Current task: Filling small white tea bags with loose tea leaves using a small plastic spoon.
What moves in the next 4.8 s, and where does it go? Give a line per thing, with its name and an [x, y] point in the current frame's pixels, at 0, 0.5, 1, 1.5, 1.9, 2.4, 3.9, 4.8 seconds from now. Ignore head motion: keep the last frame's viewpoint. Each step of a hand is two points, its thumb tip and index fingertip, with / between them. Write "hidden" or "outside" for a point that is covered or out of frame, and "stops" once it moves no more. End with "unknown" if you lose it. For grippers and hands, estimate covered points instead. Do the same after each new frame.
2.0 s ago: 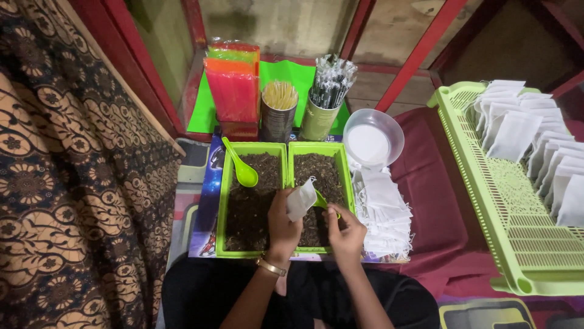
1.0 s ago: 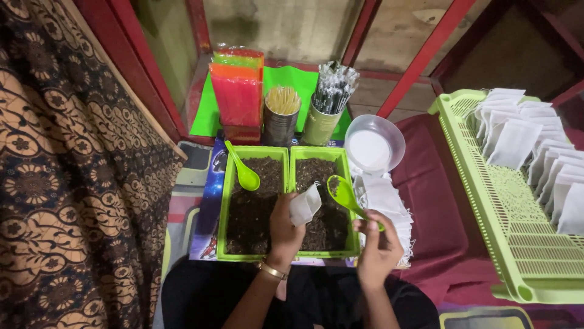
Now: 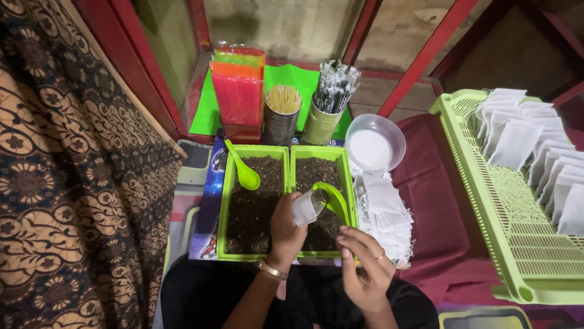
green plastic spoon: [339, 207] [340, 205] [332, 209] [313, 192] stops
small white tea bag: [307, 208] [308, 208] [306, 202] [319, 203] [329, 201] [325, 201] [325, 206] [331, 213]
left hand: [301, 221]/[302, 197] [301, 221]/[303, 197] [303, 211]/[308, 213] [314, 216]/[314, 202] [324, 220]/[319, 204] [317, 217]/[316, 207] [324, 219]/[322, 216] [324, 216]/[325, 217]
right hand: [343, 248]/[341, 240] [345, 253]/[342, 245] [348, 217]/[345, 204] [330, 219]/[328, 216] [335, 216]/[329, 210] [338, 216]/[331, 213] [327, 223]/[326, 219] [337, 217]/[332, 216]

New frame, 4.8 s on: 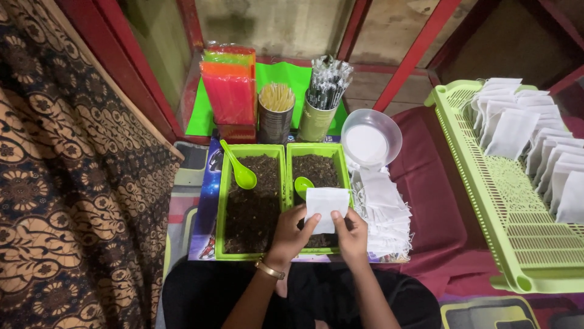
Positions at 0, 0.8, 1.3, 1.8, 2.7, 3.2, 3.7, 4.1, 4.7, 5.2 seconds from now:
small white tea bag: [327, 208] [324, 212] [321, 203] [319, 209] [326, 208] [319, 208] [319, 205] [321, 210] [337, 198] [378, 136]
left hand: [320, 211]/[321, 213] [315, 216]/[309, 196] [319, 212]/[306, 191] [309, 207]/[313, 196] [327, 225]/[319, 204] [300, 205]/[311, 195] [304, 202]/[308, 206] [303, 201]/[304, 216] [321, 200]/[319, 201] [362, 133]/[359, 137]
right hand: [333, 213]/[328, 211] [324, 216]/[327, 217] [327, 211]/[325, 222] [330, 211]/[327, 214] [328, 219]/[322, 214] [331, 211]/[334, 198] [332, 210]/[328, 213] [332, 211]/[328, 214] [352, 204]/[348, 199] [393, 143]/[392, 139]

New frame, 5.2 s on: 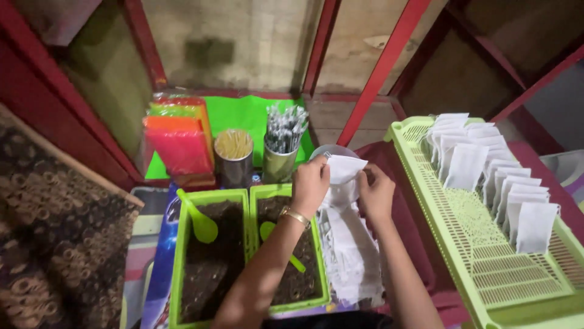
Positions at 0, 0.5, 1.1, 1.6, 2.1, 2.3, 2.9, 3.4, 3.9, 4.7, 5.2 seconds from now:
small white tea bag: [343, 170] [333, 147] [337, 144] [360, 136] [502, 177] [572, 202] [576, 224] [583, 231] [547, 234] stops
small white tea bag: [347, 228] [347, 228] [347, 228] [347, 228] [347, 228] [347, 228] [347, 228] [347, 228] [347, 228] [351, 220] [317, 212]
left hand: [328, 167]/[325, 171] [325, 151]/[320, 131] [333, 148]/[330, 140] [346, 140]/[353, 133] [473, 184]/[493, 179] [542, 209]/[565, 203] [550, 238]/[555, 238] [550, 235]/[566, 217] [349, 233]/[353, 224] [351, 270]/[352, 243] [321, 251]/[313, 229]
right hand: [361, 175]/[359, 171] [358, 155]/[357, 144] [352, 155]/[354, 139] [372, 148]/[386, 130] [515, 202]/[527, 189] outside outside outside [400, 260]/[397, 251] [363, 234]/[364, 225] [323, 239]/[320, 228]

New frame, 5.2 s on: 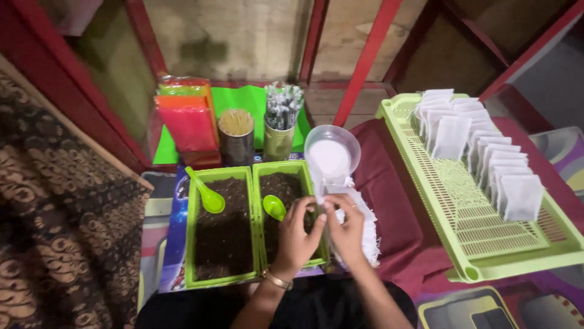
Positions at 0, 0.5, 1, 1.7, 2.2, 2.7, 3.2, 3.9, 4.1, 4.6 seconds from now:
small white tea bag: [318, 188] [282, 204] [270, 210] [275, 212] [284, 218] [288, 220] [289, 220] [290, 220] [293, 219] [283, 216]
left hand: [324, 218]/[316, 198] [289, 218]/[287, 227] [290, 223]/[280, 228] [284, 226]/[279, 231] [281, 226]/[285, 204] [285, 233]/[288, 212] [282, 229]/[283, 208] [280, 231]/[284, 220] [282, 238]/[288, 222] [275, 225]/[276, 213]
right hand: [325, 209]/[322, 199] [291, 222]/[287, 210] [290, 226]/[284, 215] [289, 226]/[286, 221] [294, 227]/[296, 227] [295, 234]/[293, 222] [296, 235]/[296, 226] [297, 239]/[293, 225] [299, 233]/[297, 220] [293, 230]/[290, 214]

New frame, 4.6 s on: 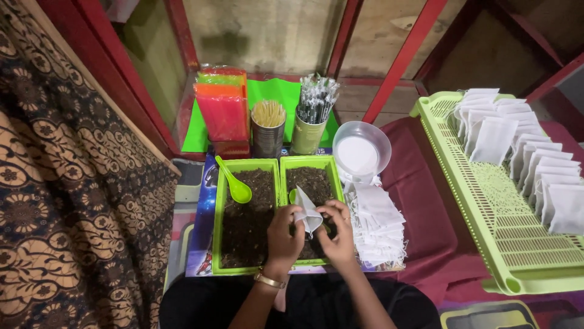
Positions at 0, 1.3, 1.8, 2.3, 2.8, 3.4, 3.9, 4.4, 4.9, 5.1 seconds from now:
green plastic spoon: [294, 197] [294, 197] [294, 197] [294, 197] [294, 197] [294, 197] [303, 206] [306, 202] [317, 193] [313, 197]
small white tea bag: [307, 212] [313, 226] [318, 222] [315, 219] [312, 224] [306, 219] [283, 212] stops
left hand: [300, 220]/[301, 209] [305, 221]/[302, 215] [311, 218]/[306, 216] [321, 237]/[311, 199] [309, 229]/[308, 201] [304, 228]/[300, 202] [296, 220]/[273, 195] [298, 223]/[276, 195] [292, 218]/[279, 198] [291, 217]/[280, 197]
right hand: [318, 226]/[316, 210] [327, 220]/[325, 216] [333, 217]/[331, 212] [327, 224]/[324, 214] [325, 232]/[332, 210] [334, 228]/[335, 214] [317, 230]/[311, 218] [321, 218]/[315, 210] [328, 221]/[324, 208] [322, 224]/[317, 211]

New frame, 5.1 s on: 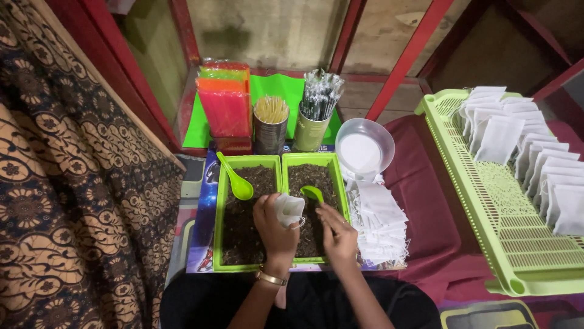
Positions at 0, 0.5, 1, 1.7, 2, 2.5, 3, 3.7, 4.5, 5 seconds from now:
green plastic spoon: [316, 196] [315, 211] [313, 209] [322, 201] [320, 200] [316, 197] [322, 195] [300, 199] stops
small white tea bag: [289, 210] [290, 210] [289, 209] [293, 206] [294, 207] [293, 208] [294, 205] [305, 221] [318, 201] [312, 210]
left hand: [293, 215]/[282, 195] [293, 212]/[282, 195] [296, 207]/[282, 195] [290, 220]/[285, 195] [293, 218]/[284, 193] [296, 214]/[283, 192] [294, 211]/[285, 192] [299, 218]/[305, 209] [312, 222]/[303, 205] [321, 225]/[309, 209]
right hand: [324, 223]/[318, 209] [326, 218]/[328, 210] [331, 215]/[330, 208] [345, 225]/[345, 217] [337, 229]/[337, 225] [329, 235]/[330, 232] [339, 223]/[340, 214] [320, 222]/[318, 212] [331, 216]/[328, 214] [326, 219]/[324, 219]

